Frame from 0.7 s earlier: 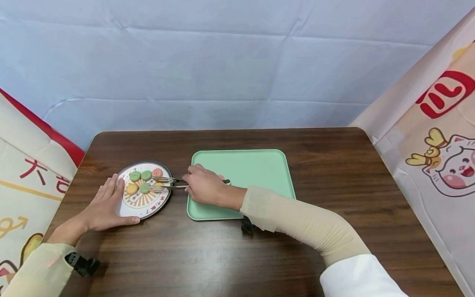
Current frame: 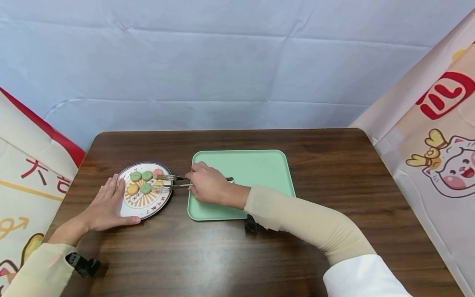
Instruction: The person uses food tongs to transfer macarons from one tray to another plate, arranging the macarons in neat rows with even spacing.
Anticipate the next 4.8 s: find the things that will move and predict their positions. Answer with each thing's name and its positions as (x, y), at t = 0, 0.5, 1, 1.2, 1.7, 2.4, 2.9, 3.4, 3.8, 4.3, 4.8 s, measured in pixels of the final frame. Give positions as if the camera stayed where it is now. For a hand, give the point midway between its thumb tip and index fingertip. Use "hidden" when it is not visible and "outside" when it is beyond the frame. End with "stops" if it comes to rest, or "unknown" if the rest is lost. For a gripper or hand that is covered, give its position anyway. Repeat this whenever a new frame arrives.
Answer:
metal food tongs: (190, 181) (193, 180) (198, 178) (202, 178) (215, 175) (231, 174) (241, 177) (250, 178) (253, 181) (254, 184) (250, 184)
right hand: (195, 182) (198, 181) (202, 179) (205, 178) (217, 174) (232, 174) (242, 176) (251, 179) (253, 181) (253, 184) (250, 184)

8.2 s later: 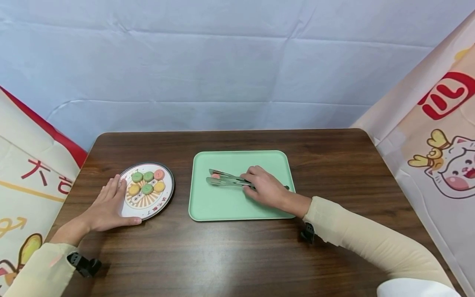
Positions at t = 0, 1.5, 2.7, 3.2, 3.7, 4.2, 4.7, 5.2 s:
metal food tongs: (247, 183) (220, 187) (200, 193) (191, 197) (187, 197) (188, 195) stops
pink macaron: (215, 177) (185, 185) (166, 193) (155, 200) stops
right hand: (247, 182) (220, 188) (203, 194) (193, 198) (191, 198) (192, 196) stops

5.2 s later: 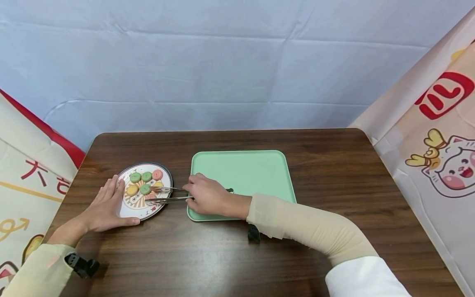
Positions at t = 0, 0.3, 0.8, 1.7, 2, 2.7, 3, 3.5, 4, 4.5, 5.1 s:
metal food tongs: (189, 194) (189, 193) (192, 192) (210, 188) (219, 189) (236, 189) (244, 189) (254, 188) (263, 189) (271, 189) (278, 187)
right hand: (192, 194) (193, 195) (194, 193) (213, 189) (220, 190) (237, 188) (244, 189) (254, 188) (263, 188) (271, 187) (279, 185)

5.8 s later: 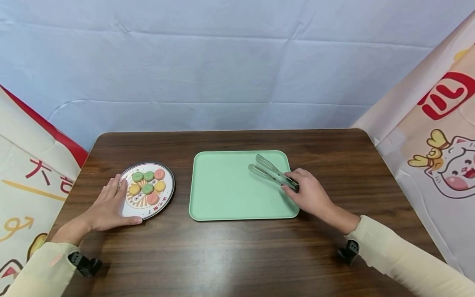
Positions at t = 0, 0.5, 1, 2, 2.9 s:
metal food tongs: (288, 182) (295, 179) (306, 179) (333, 178) (339, 185)
right hand: (288, 181) (294, 179) (307, 178) (335, 176) (341, 180)

